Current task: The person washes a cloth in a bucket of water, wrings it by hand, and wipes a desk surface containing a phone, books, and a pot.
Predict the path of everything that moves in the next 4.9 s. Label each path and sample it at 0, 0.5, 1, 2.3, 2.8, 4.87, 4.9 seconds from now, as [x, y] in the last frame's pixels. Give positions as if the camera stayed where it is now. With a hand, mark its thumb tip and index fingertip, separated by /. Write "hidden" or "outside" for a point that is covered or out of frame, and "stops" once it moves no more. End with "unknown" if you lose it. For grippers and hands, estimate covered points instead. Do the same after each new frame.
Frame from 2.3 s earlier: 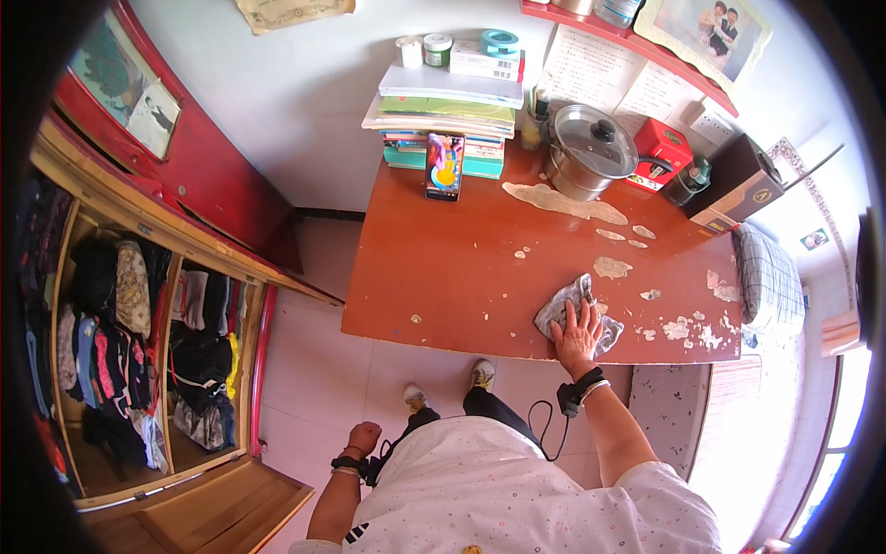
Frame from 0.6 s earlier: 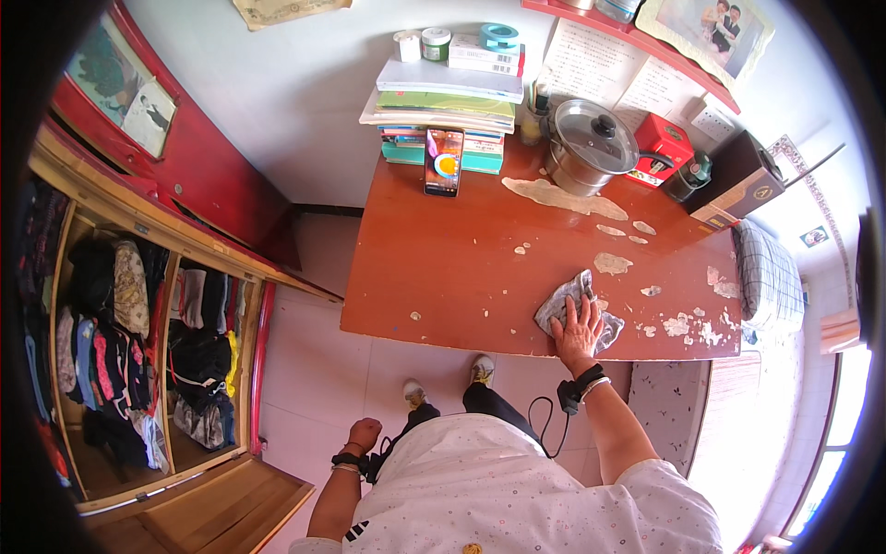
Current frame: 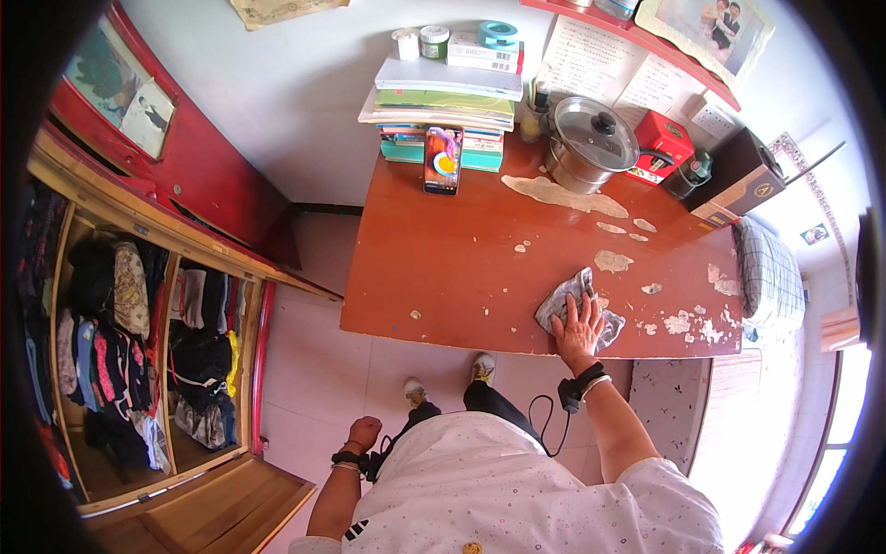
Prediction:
gray patterned cloth: hidden hidden [578, 309] [460, 250] [396, 290] [602, 311] [601, 311]
left hand: [380, 423]/[380, 424] [380, 422]/[378, 423] [378, 422]/[379, 424] [372, 450]/[375, 457] [371, 468]/[368, 467] [399, 230]/[396, 207] [398, 240]/[395, 218]

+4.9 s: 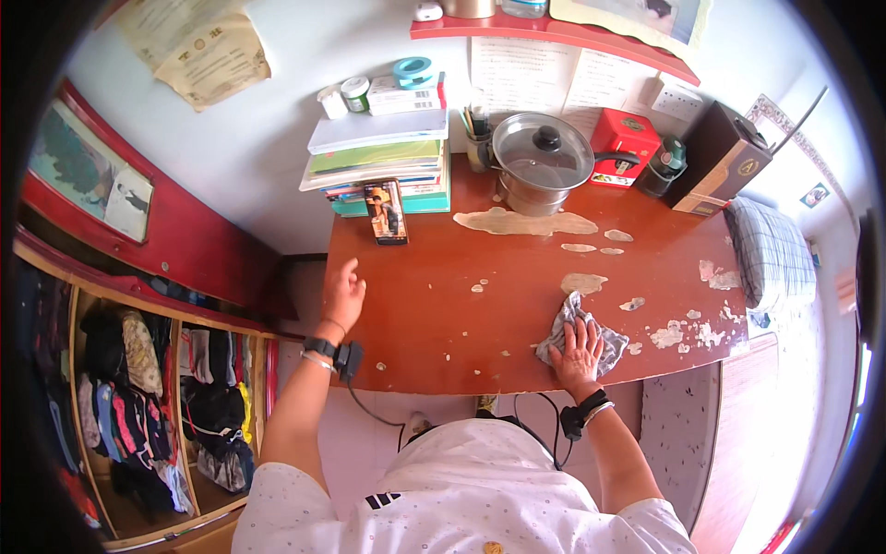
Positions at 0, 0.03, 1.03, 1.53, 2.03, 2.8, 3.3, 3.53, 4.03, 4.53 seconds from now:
left hand: [362, 284]/[356, 263] [363, 294]/[356, 273] [363, 356]/[344, 339] [357, 345]/[338, 328] stops

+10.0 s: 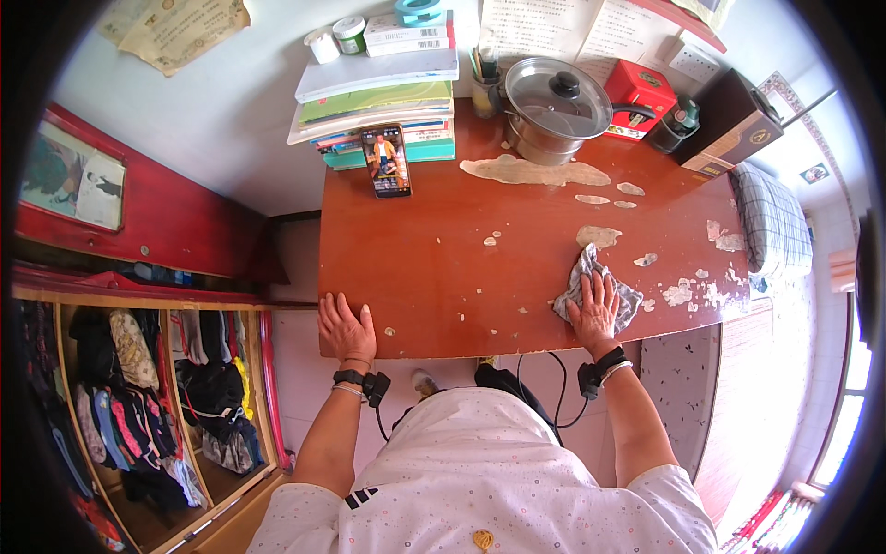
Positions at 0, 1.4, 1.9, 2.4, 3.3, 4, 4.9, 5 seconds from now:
gray patterned cloth: hidden hidden hidden [597, 289] [525, 258] [491, 174] [477, 186] [474, 186]

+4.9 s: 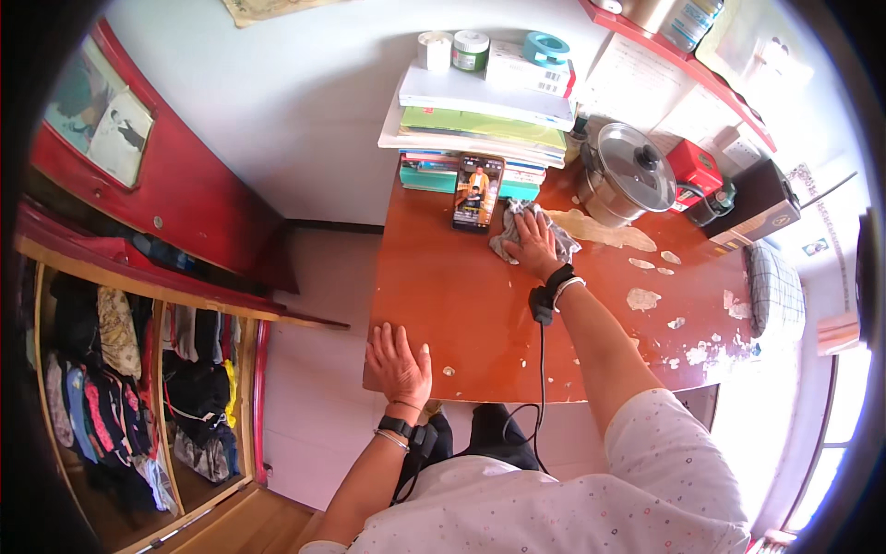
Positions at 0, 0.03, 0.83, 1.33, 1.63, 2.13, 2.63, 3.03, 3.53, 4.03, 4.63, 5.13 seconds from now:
gray patterned cloth: [532, 233] [529, 233] [446, 313] [411, 239] [408, 233] [405, 316] [453, 338] [549, 345] [646, 357] [658, 324] [549, 318] [594, 353]
left hand: [421, 349]/[397, 329] [421, 349]/[397, 330] [390, 338]/[374, 317] [395, 347]/[371, 319] [397, 342]/[372, 316] [386, 331]/[369, 311] [442, 356]/[429, 328] [542, 359]/[538, 329] [643, 373]/[646, 349] [515, 339]/[494, 317] [518, 341]/[496, 318] [510, 334]/[489, 314]
right hand: [502, 251]/[514, 219] [501, 251]/[512, 219] [418, 348]/[420, 303] [370, 256]/[391, 221] [372, 252]/[386, 218] [380, 362]/[369, 325] [426, 386]/[414, 359] [517, 382]/[517, 352] [623, 382]/[633, 353] [634, 326]/[652, 306] [520, 351]/[522, 315] [577, 386]/[580, 355]

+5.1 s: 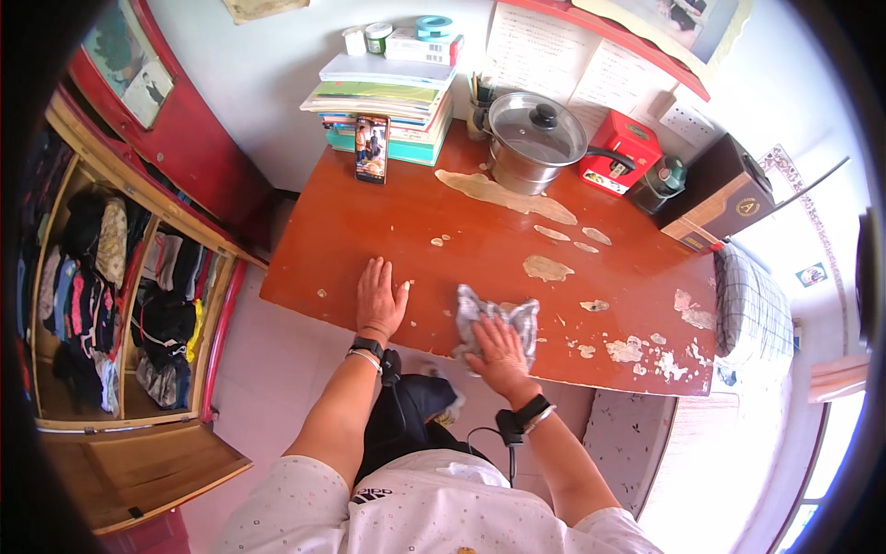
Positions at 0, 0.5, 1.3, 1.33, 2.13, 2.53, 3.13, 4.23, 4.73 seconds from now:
gray patterned cloth: [496, 325] [616, 353] [616, 351] [616, 350] [549, 342] [519, 275] [520, 230] [605, 333] [557, 345]
right hand: [472, 358]/[479, 324] [593, 357]/[615, 339] [596, 355]/[616, 337] [596, 355]/[616, 338] [515, 351]/[541, 328] [485, 289]/[502, 258] [488, 239]/[502, 213] [572, 332]/[601, 316] [510, 356]/[543, 329]

